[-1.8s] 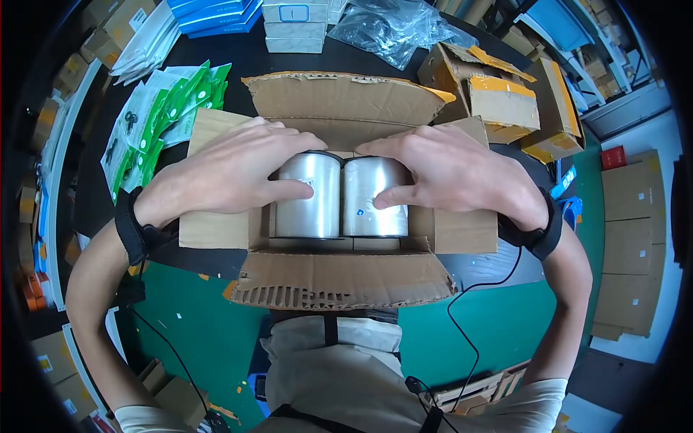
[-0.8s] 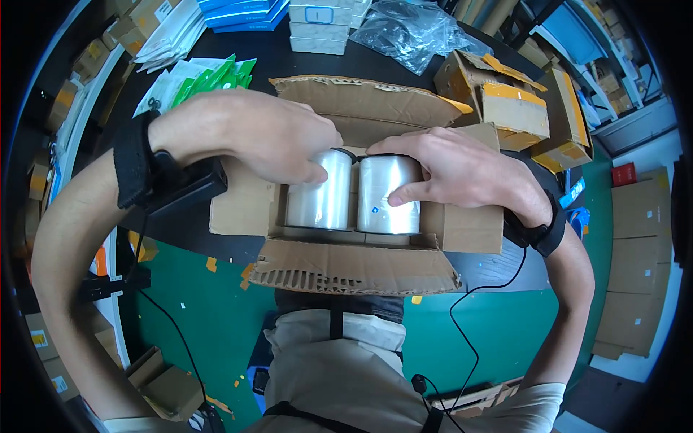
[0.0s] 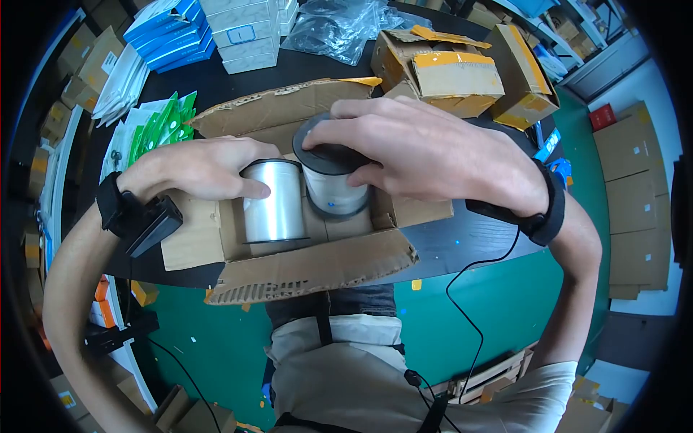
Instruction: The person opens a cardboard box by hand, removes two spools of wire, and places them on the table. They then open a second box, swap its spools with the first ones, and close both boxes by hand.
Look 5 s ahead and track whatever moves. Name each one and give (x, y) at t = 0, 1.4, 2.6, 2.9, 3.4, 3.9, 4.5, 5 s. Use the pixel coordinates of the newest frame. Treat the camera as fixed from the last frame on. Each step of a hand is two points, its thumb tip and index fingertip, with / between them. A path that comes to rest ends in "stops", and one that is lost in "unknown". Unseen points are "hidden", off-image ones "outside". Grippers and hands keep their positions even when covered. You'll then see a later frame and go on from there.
cardboard box with yellow tape: (305, 195) (300, 188) (287, 173) (287, 173) (280, 163) (287, 167) (281, 185) (274, 191)
wire spool with black ends: (273, 202) (259, 210) (257, 190) (266, 191) (261, 172) (271, 174) (268, 197) (273, 207)
wire spool with gray ends: (334, 168) (332, 173) (329, 160) (330, 161) (341, 139) (344, 145) (332, 158) (334, 168)
left hand: (266, 196)/(274, 169) (247, 238)/(237, 168) (234, 209)/(254, 146) (258, 212)/(258, 157) (242, 198)/(256, 121) (248, 204)/(266, 125) (254, 223)/(267, 144) (248, 232)/(253, 159)
right hand: (356, 176)/(315, 138) (394, 185)/(385, 144) (365, 199)/(316, 133) (352, 195)/(302, 133) (362, 169)/(319, 94) (361, 178)/(315, 98) (352, 200)/(301, 128) (351, 210)/(300, 138)

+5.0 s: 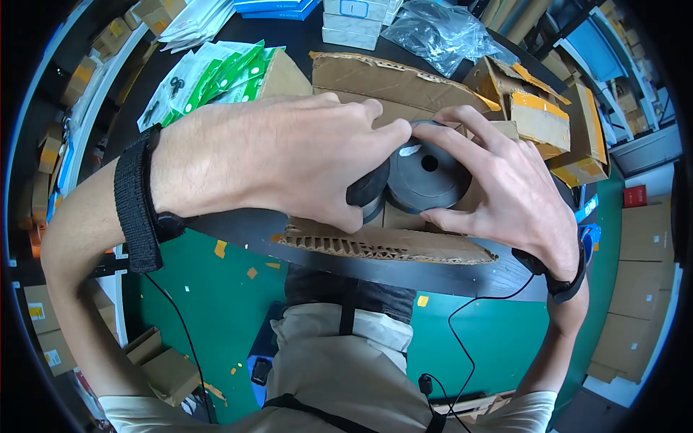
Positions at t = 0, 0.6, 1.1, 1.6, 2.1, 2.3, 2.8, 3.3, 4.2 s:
wire spool with black ends: (366, 187) (357, 182) (352, 178) (359, 179) (369, 126) (390, 102) (404, 111) (373, 148) (354, 152)
wire spool with gray ends: (427, 169) (432, 165) (441, 160) (435, 159) (463, 141) (487, 125) (493, 144) (455, 161) (438, 168)
left hand: (340, 204)/(369, 133) (346, 204)/(362, 140) (289, 185)/(328, 123) (318, 208)/(354, 126) (334, 168)/(369, 73) (348, 170)/(373, 69) (367, 183)/(378, 95) (353, 186)/(358, 107) (294, 292)/(312, 185)
right hand: (444, 215)/(424, 131) (446, 211)/(431, 133) (448, 206)/(440, 127) (442, 205)/(436, 129) (470, 191)/(474, 99) (491, 186)/(503, 81) (495, 185)/(507, 76) (459, 199)/(458, 104) (488, 277)/(493, 175)

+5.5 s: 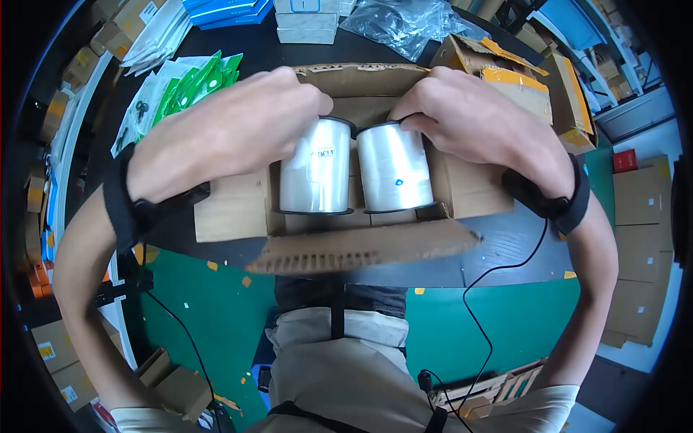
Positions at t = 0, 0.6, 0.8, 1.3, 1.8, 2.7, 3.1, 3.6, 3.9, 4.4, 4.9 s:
cardboard box with yellow tape: (360, 173) (360, 173) (360, 173) (360, 173) (350, 160) (349, 171) (349, 168) (353, 168) (350, 168) (354, 163) (344, 146)
wire spool with black ends: (317, 166) (332, 153) stops
left hand: (293, 128)/(303, 114) (332, 138)/(338, 131) (286, 143)/(278, 136) (238, 236)/(224, 173) (251, 216)/(221, 150) (254, 218)/(212, 145) (254, 226)/(218, 157) (269, 238)/(277, 201) (293, 234)/(297, 147) (299, 231)/(308, 96) (269, 155)/(246, 69)
right hand: (413, 124)/(400, 109) (398, 136)/(401, 116) (440, 151)/(435, 122) (468, 224)/(477, 146) (433, 202)/(467, 132) (431, 226)/(466, 143) (435, 231)/(438, 96) (442, 200)/(447, 77) (468, 207)/(484, 110) (429, 301)/(416, 173) (415, 210)/(418, 117)

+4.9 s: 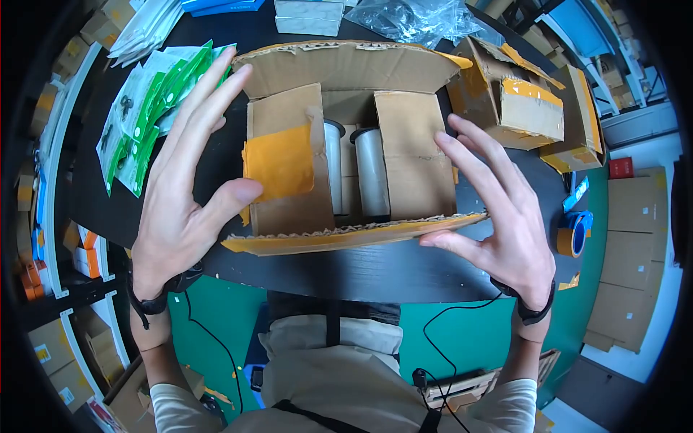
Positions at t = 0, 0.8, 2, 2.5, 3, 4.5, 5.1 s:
cardboard box with yellow tape: (351, 165) (347, 166) (349, 166) (350, 165) (352, 164) (408, 219) (408, 214)
left hand: (264, 190)/(235, 71) (255, 200)/(258, 156) (257, 201)/(259, 132) (262, 202)/(263, 131) (263, 202)/(266, 132) (322, 256)/(335, 181) (334, 247)/(340, 175)
right hand: (427, 242)/(441, 140) (424, 191)/(450, 125) (427, 193)/(432, 149) (425, 192)/(431, 147) (427, 192)/(431, 148) (471, 249)/(485, 208) (472, 243)/(484, 201)

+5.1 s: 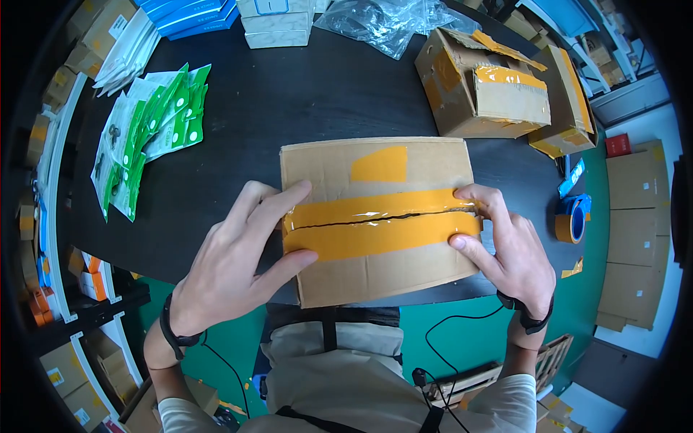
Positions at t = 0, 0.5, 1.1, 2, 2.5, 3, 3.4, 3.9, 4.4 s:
cardboard box with yellow tape: (381, 220) (400, 214) (399, 214) (400, 214) (399, 214) (400, 214) (401, 214) (398, 215) (375, 218)
left hand: (309, 257)/(306, 188) (328, 261)/(329, 184) (327, 265)/(327, 184) (332, 261)/(331, 181) (325, 264)/(326, 185) (326, 264)/(326, 184) (330, 265)/(329, 184) (318, 265)/(323, 186) (293, 250)/(302, 182)
right hand: (453, 242)/(464, 197) (470, 231)/(480, 187) stops

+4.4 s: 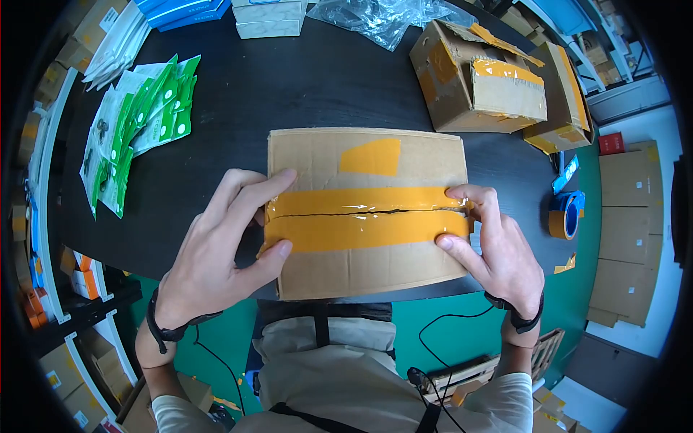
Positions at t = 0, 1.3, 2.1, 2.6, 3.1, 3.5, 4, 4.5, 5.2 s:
cardboard box with yellow tape: (367, 213) (415, 212) (515, 215) (515, 202) (512, 198) (531, 207) (548, 184) (558, 176) (558, 176)
worn cardboard box with torn yellow tape: (478, 78) (478, 78) (478, 78) (478, 78) (478, 78) (478, 78) (478, 78) (478, 78) (428, 90)
left hand: (282, 246)/(291, 175) (307, 273)/(322, 190) (308, 294)/(328, 247) (312, 296)/(329, 255) unknown
right hand: (438, 243)/(455, 194) (475, 238)/(492, 194) (534, 275)/(562, 239) (494, 284)/(542, 213) (493, 278)/(535, 200) (510, 263)/(559, 210) (540, 202)/(576, 185) (516, 172)/(559, 106) (397, 128)/(405, 48)

